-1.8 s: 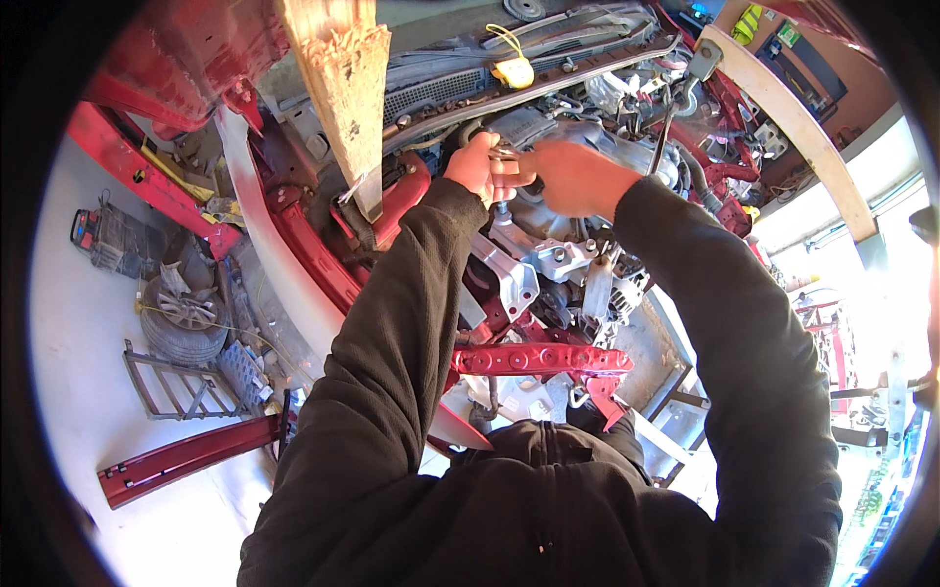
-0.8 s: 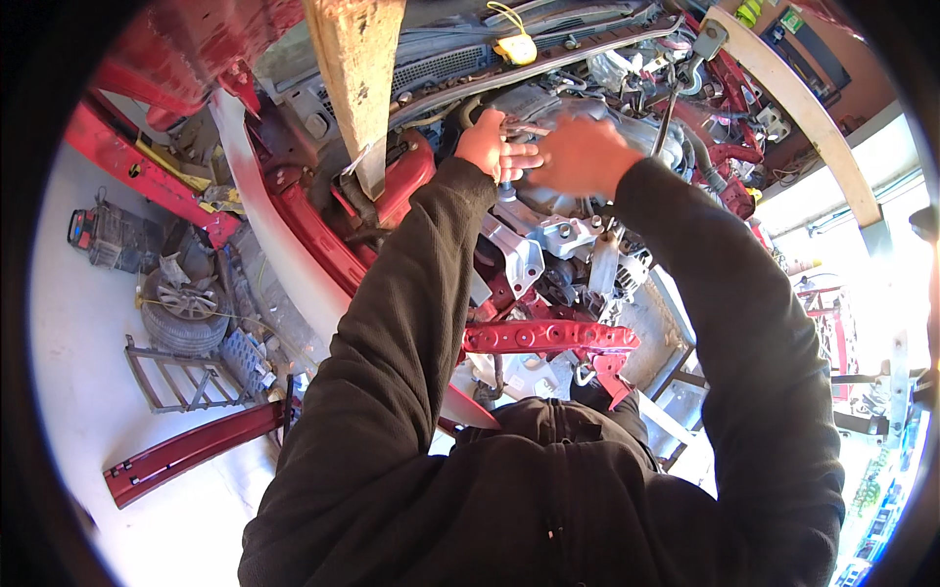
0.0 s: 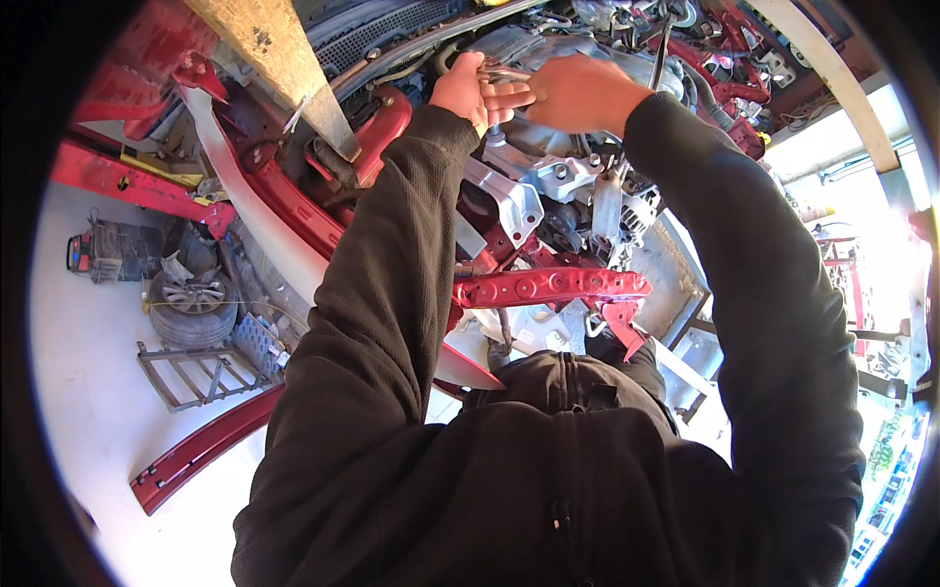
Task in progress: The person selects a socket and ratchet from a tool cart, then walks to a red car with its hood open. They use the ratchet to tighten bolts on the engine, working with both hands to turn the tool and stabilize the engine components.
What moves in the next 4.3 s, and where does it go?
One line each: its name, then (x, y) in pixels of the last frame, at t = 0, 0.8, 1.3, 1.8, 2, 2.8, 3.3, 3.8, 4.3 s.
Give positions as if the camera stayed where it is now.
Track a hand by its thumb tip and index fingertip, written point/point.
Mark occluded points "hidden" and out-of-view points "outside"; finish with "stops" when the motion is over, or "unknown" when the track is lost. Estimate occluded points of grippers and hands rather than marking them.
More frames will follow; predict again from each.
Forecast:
chrome ratchet with dark green grip: (526, 78) (504, 117) (533, 87) (567, 73) (582, 89) (574, 76) (533, 112) (527, 94) (536, 66)
left hand: (480, 56)/(505, 65) (476, 58)/(500, 73) (488, 60)/(515, 79) (570, 85)/(542, 62) (573, 59)/(555, 48) (571, 78)/(553, 64) (510, 55)/(528, 69) (489, 52)/(513, 67) (491, 54)/(511, 69)
right hand: (529, 122)/(539, 102) (525, 133)/(533, 126) (530, 127)/(545, 110) (560, 106)/(564, 93) (563, 122)/(575, 116) (552, 109)/(561, 103) (526, 149)/(536, 137) (530, 144)/(543, 129) (526, 113)/(547, 102)

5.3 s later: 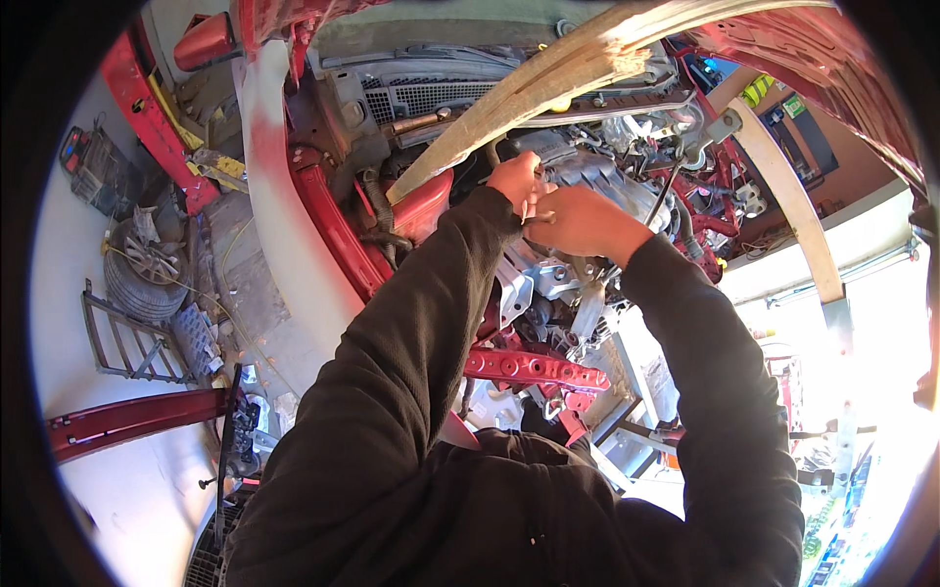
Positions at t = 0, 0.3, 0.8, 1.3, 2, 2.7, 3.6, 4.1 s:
chrome ratchet with dark green grip: (543, 203) (540, 206) (562, 186) (556, 184) (553, 189) (549, 195) (545, 198) (536, 201)
right hand: (548, 228)/(539, 211) (540, 230)/(540, 218) (545, 220)/(559, 211) (545, 217)/(555, 204) (539, 224)/(544, 218) (546, 222)/(558, 219) (540, 235)/(532, 225) (547, 227)/(553, 220)

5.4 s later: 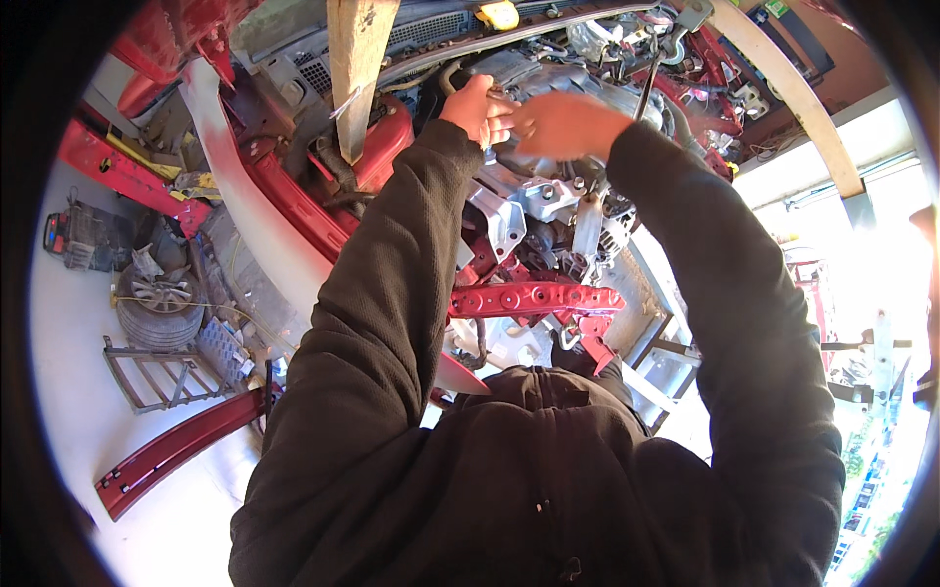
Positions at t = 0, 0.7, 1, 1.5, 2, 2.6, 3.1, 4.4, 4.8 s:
chrome ratchet with dark green grip: (515, 110) (532, 91) (535, 93) (497, 141) (498, 131) (521, 97) (505, 128) (515, 111) (508, 150)
right hand: (517, 162)/(527, 150) (528, 143)/(540, 129) (533, 146)/(538, 128) (507, 167)/(505, 153) (506, 157)/(511, 150) (517, 145)/(514, 129) (508, 160)/(508, 151) (514, 150)/(525, 138) (518, 175)/(526, 162)

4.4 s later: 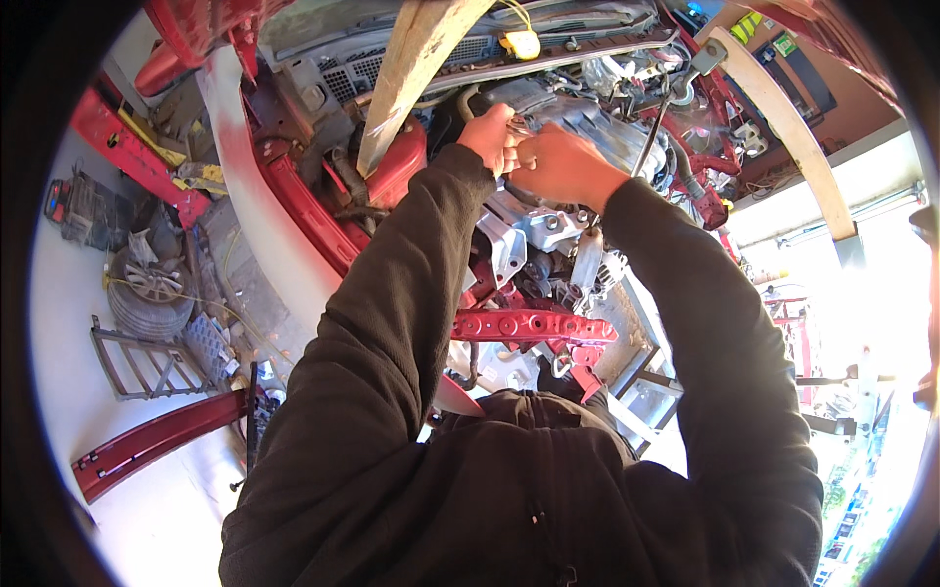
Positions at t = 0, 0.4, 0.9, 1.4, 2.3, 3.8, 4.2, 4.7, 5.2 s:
chrome ratchet with dark green grip: (527, 141) (517, 179) (530, 138) (542, 127) (519, 143) (532, 129) (530, 121) (539, 122) (546, 131)
left hand: (510, 112)/(522, 125) (509, 109)/(522, 124) (511, 109)/(514, 126) (508, 111)/(520, 126) (507, 107)/(519, 119) (514, 134)/(499, 128) (514, 136)/(502, 132) (515, 139)/(499, 138) (517, 140)/(508, 137)
right hand: (524, 180)/(535, 169) (527, 205)/(534, 193) (530, 184)/(532, 168) (524, 170)/(528, 156) (517, 174)/(516, 160) (543, 143)/(535, 127) (534, 128)/(538, 116) (553, 137)/(551, 123) (557, 152)/(559, 140)

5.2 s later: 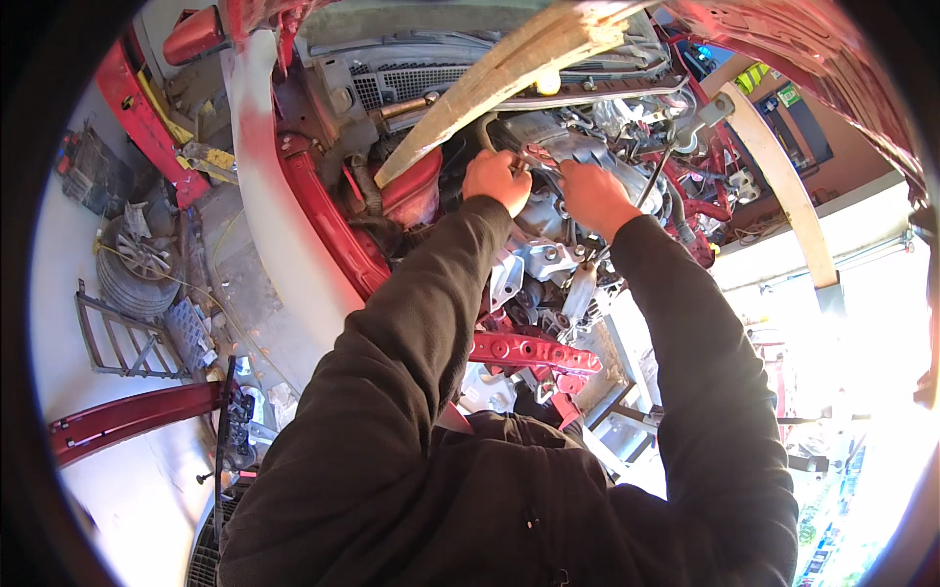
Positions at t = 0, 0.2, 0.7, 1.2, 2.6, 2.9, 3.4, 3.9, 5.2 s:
chrome ratchet with dark green grip: (555, 166) (548, 172) (550, 180) (542, 172) (552, 165) (556, 158) (524, 192) (529, 173) (524, 180)
left hand: (527, 171)/(518, 167) (534, 153)/(538, 166) (523, 141)/(535, 160) (523, 142)/(539, 160) (522, 141)/(537, 157) (523, 140)/(534, 157) stops
right hand: (563, 186)/(566, 176) (550, 190)/(553, 179) (550, 215)/(551, 199) (520, 210)/(530, 190) (530, 209)/(541, 196) (534, 207)/(547, 190) (521, 220)/(523, 199) (521, 216)/(528, 204) (525, 210)/(535, 204)

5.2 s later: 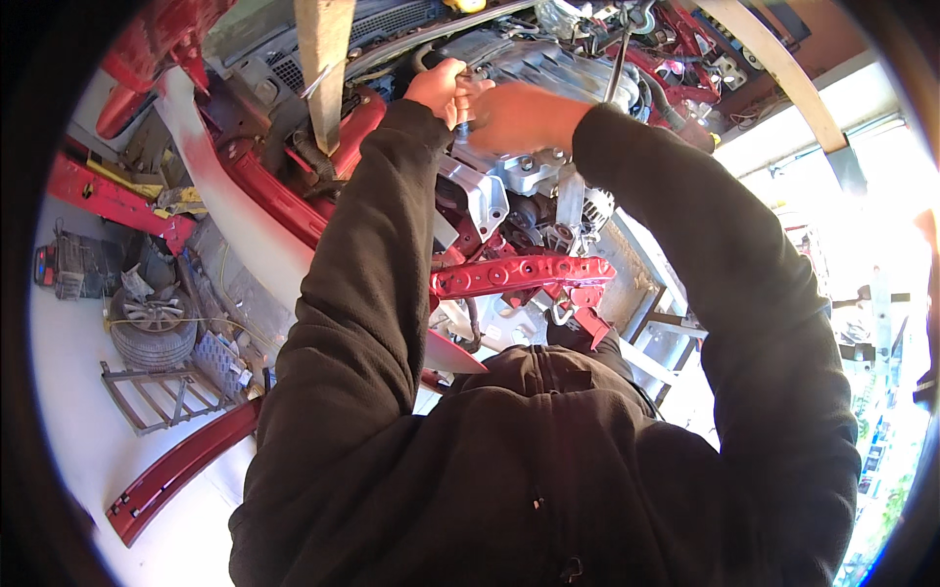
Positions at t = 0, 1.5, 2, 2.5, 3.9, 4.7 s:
chrome ratchet with dark green grip: (476, 100) (460, 102) (485, 73) (457, 112) (507, 99) (611, 123)
left hand: (461, 61)/(478, 71) (441, 61)/(456, 70) (446, 62)/(462, 70) (451, 59)/(460, 67) (450, 57)/(461, 74) (532, 79)/(534, 99)
right hand: (481, 127)/(493, 119) (483, 137)/(489, 128) (484, 118)/(484, 112) (467, 129)/(475, 125) (523, 123)/(534, 119) (622, 140)/(629, 135)

